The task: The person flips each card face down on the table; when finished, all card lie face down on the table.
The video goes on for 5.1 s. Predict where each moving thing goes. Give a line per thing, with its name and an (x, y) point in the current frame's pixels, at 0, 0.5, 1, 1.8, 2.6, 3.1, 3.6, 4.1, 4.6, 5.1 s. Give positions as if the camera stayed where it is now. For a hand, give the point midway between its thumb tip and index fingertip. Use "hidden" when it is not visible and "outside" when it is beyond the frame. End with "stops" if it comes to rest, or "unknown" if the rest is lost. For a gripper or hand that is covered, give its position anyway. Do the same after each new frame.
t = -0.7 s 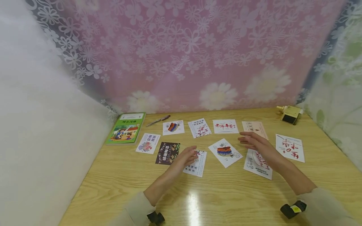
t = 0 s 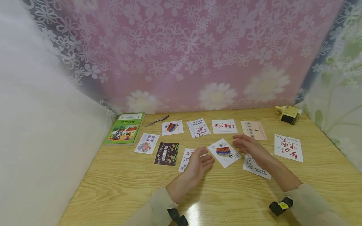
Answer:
white card with cake drawing: (224, 153) (224, 153) (223, 152) (223, 152) (224, 151) (225, 146) (223, 145) (223, 147) (224, 148) (225, 150)
left hand: (210, 149) (210, 149) (211, 149) (213, 149) (224, 150) (221, 148) (219, 145) (217, 145) (217, 147) (218, 148)
right hand: (237, 137) (234, 138) (235, 139) (235, 140) (235, 142) (237, 144) stops

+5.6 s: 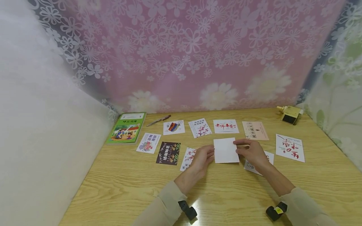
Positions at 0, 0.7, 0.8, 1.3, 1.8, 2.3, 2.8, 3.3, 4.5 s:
white card with plum blossoms: (188, 159) (188, 159) (188, 159) (188, 159) (188, 159) (197, 163) (199, 162) (196, 158) (195, 155)
left hand: (218, 147) (218, 148) (218, 148) (208, 145) (188, 146) (188, 150) (191, 153) (189, 151) (188, 153)
right hand: (238, 146) (238, 142) (238, 141) (232, 141) (219, 151) (213, 153) (213, 155) (212, 153) (209, 156)

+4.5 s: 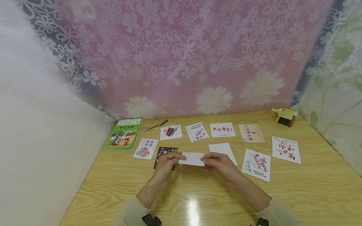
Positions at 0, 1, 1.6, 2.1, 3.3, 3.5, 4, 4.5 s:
left hand: (186, 158) (186, 157) (185, 156) (185, 156) (230, 154) (237, 152) (245, 149) (246, 148)
right hand: (206, 160) (208, 161) (211, 157) (210, 157) (265, 146) (280, 150) (288, 154) (283, 154)

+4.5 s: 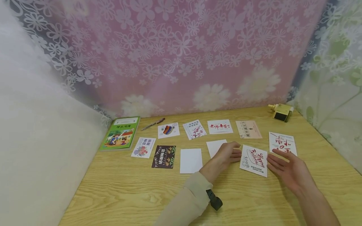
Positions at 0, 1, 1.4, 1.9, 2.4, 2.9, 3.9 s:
white Happy Birthday card: (254, 161) (256, 156) (258, 152) (258, 150) (256, 152) (255, 155) (253, 156)
left hand: (244, 145) (250, 149) (249, 147) (249, 150) stops
right hand: (280, 150) (272, 154) (272, 151) (269, 150) (267, 152) (270, 153) (274, 150)

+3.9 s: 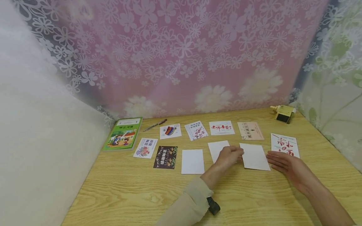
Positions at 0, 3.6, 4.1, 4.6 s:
left hand: (247, 151) (277, 142) (277, 143) (278, 146)

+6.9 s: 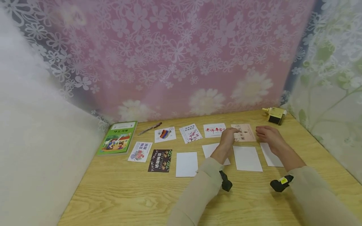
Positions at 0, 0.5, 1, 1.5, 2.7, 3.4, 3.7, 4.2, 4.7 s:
right hand: (260, 127) (258, 126) (254, 127) (257, 128) (256, 128) (256, 129) (255, 130) (255, 128) (247, 122)

